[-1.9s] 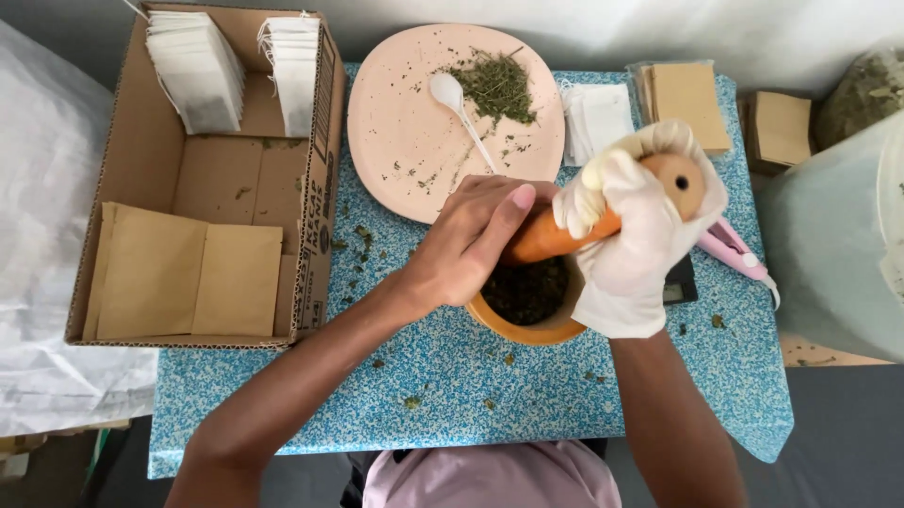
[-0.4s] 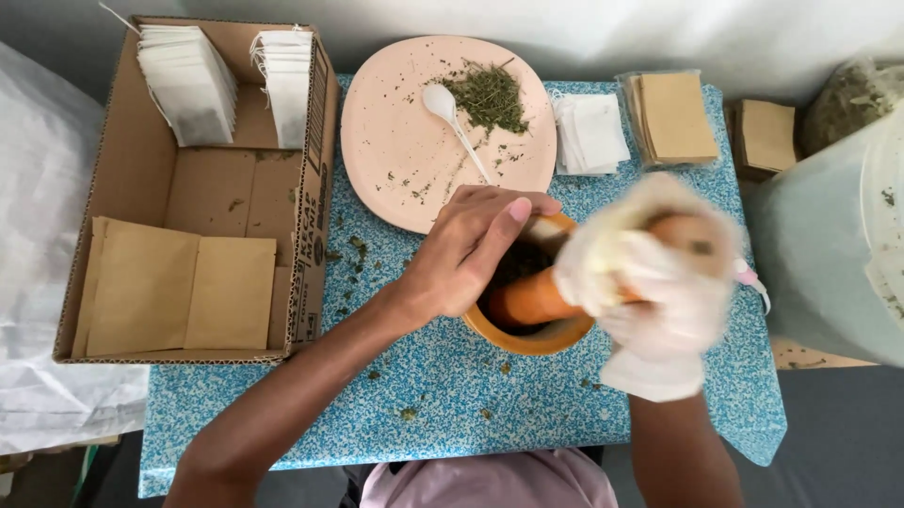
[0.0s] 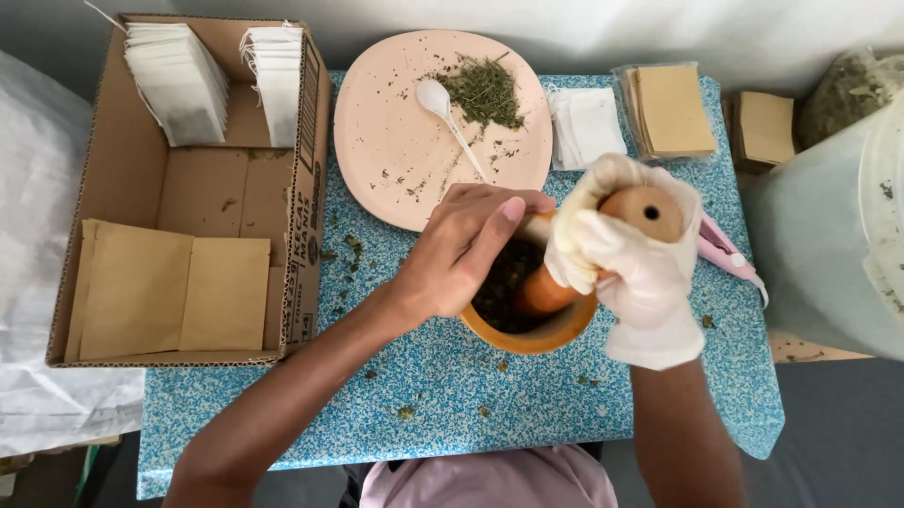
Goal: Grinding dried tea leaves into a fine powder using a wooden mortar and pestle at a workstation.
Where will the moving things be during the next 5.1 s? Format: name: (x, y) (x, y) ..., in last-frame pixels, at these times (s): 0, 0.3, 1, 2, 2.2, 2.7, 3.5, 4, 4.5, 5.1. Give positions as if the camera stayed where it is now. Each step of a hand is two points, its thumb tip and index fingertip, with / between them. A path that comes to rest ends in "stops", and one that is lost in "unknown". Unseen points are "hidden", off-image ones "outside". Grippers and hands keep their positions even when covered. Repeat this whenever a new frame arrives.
wooden pestle: (593, 254) (583, 244) (584, 244) (594, 265) (570, 263) (608, 259) (641, 267) (582, 239) (627, 244) (600, 254)
left hand: (513, 206)/(550, 209) (514, 207)/(550, 209) (513, 207)/(552, 209) (464, 292)/(498, 216) (463, 292)/(499, 216) (466, 297)/(505, 220) (473, 300)/(511, 221) stops
right hand: (572, 222)/(574, 225) (587, 206)/(590, 212) (566, 213)/(564, 231) (595, 217)/(595, 229) (568, 221)/(576, 239) (596, 220)/(603, 239) (620, 230)/(625, 277) (587, 187)/(592, 212) (623, 212)/(623, 224) (585, 241)/(583, 222)

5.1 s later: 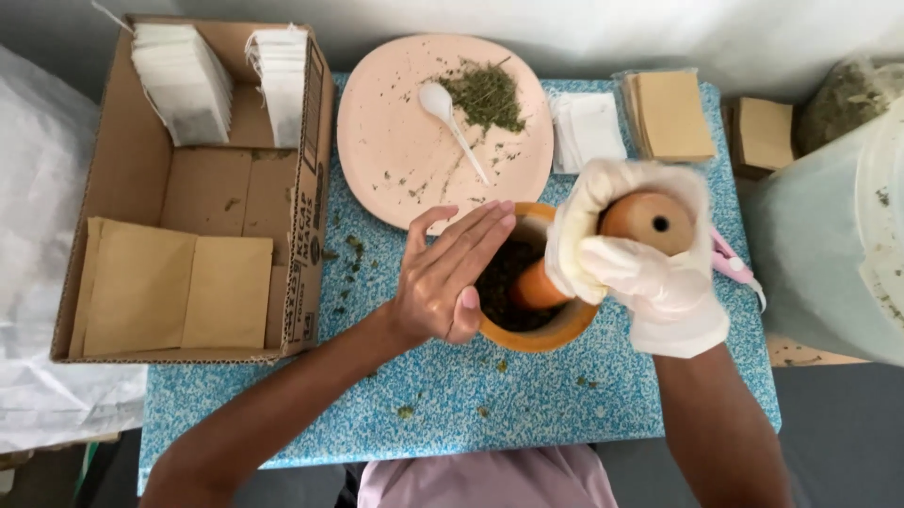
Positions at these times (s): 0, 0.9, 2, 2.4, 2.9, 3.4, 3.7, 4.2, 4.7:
wooden pestle: (596, 257) (604, 259) (601, 289) (566, 247) (590, 279) (606, 264) (610, 264) (587, 285) (589, 233)
right hand: (581, 244)/(579, 226) (592, 225)/(599, 238) (587, 274)/(585, 294) (554, 216)/(565, 232) (568, 263)/(570, 279) (609, 243)/(618, 237) (627, 235)/(618, 246) (599, 263)/(602, 270) (601, 191)/(599, 204)

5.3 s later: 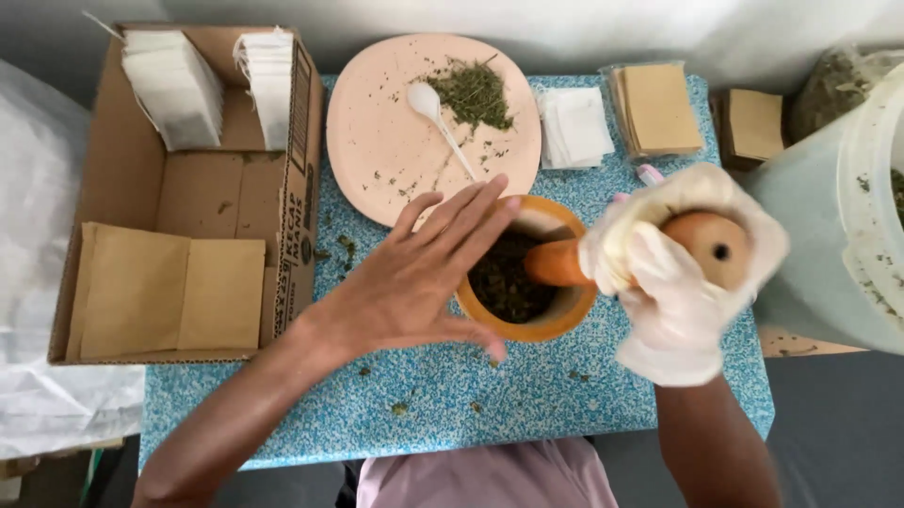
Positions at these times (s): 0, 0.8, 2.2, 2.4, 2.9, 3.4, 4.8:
wooden pestle: (630, 257) (640, 269) (617, 251) (647, 248) (592, 246) (597, 228) (591, 244)
left hand: (503, 360)/(517, 208) (558, 354)/(509, 222) (532, 351)/(517, 228) (534, 351)/(515, 227) (537, 352)/(514, 227) (535, 352)/(513, 224) (530, 354)/(507, 224)
right hand: (627, 222)/(624, 231) (638, 235)/(639, 243) (602, 221)/(601, 236) (621, 229)/(627, 249) (592, 209)/(593, 218) (608, 173)/(606, 187) (601, 193)/(593, 208)

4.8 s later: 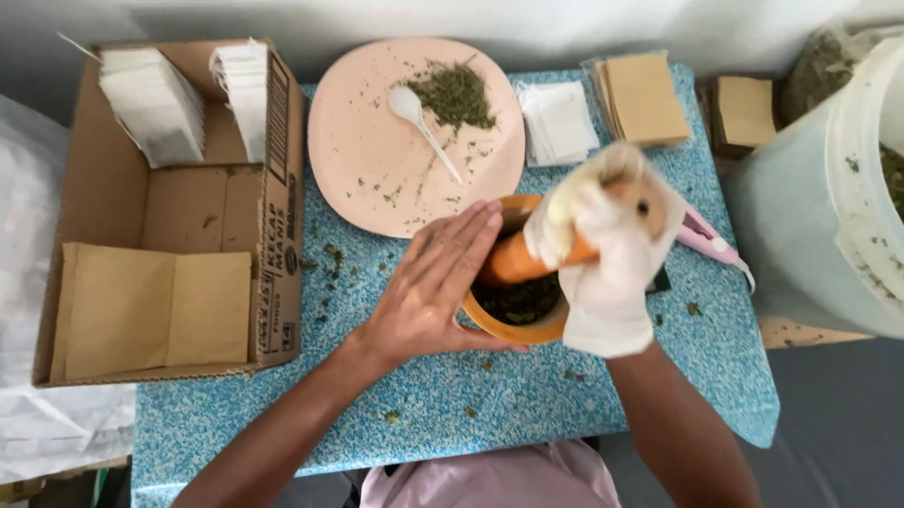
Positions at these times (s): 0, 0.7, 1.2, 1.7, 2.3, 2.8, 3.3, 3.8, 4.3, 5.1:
wooden pestle: (572, 238) (577, 221) (611, 236) (578, 238) (589, 219) (625, 233) (557, 248) (579, 275) (596, 263) (587, 253)
right hand: (579, 185)/(572, 201) (536, 178)/(544, 187) (568, 218)/(573, 222) (579, 184)/(577, 210) (631, 159)/(634, 177) (606, 216)/(605, 234) (530, 229)/(536, 239) (566, 261)/(582, 271) (557, 256)/(565, 246) (553, 235)/(568, 254)

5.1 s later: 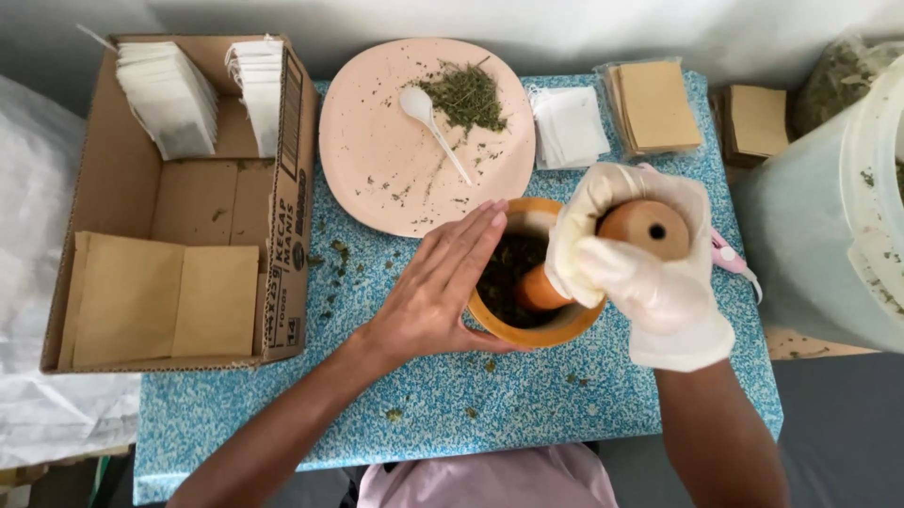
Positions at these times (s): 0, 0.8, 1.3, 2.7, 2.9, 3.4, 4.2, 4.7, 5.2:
wooden pestle: (597, 261) (587, 242) (613, 253) (606, 260) (594, 236) (666, 229) (626, 264) (577, 239) (599, 227)
right hand: (563, 242)/(578, 262) (592, 193)/(590, 225) (590, 224)/(608, 246) (575, 237)/(583, 239) (603, 193)/(594, 210) (688, 184)/(668, 184) (625, 233)/(622, 236) (578, 203)/(571, 241) (635, 179)/(614, 193)

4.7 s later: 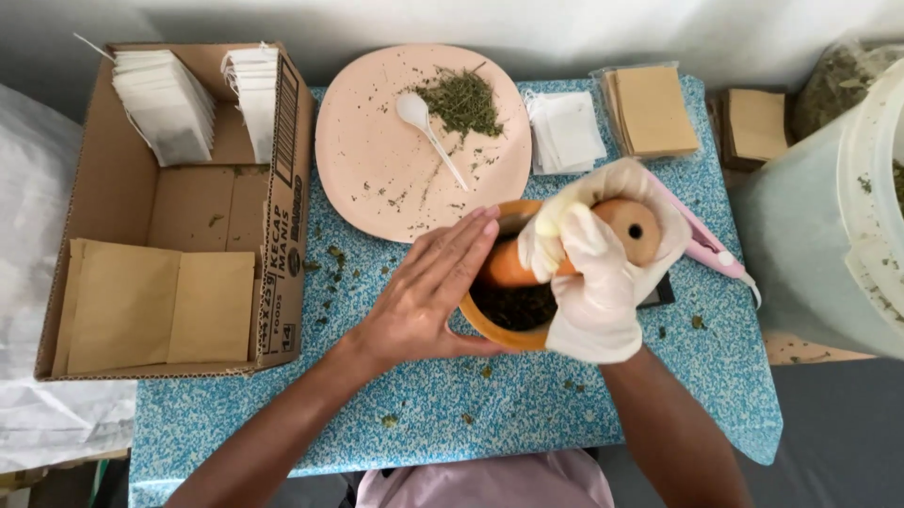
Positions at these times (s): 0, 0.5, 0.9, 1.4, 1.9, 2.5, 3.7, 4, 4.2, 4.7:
wooden pestle: (568, 248) (589, 238) (621, 274) (600, 266) (606, 266) (568, 254) (576, 269) (547, 246) (570, 245) (593, 255)
right hand: (568, 213)/(562, 250) (624, 189)/(604, 204) (643, 241)/(616, 252) (608, 226)/(615, 239) (614, 215)/(605, 215) (567, 205)/(573, 221) (552, 253)/(552, 262) (535, 215)/(538, 230) (547, 212)/(545, 212) (549, 218)/(559, 229)

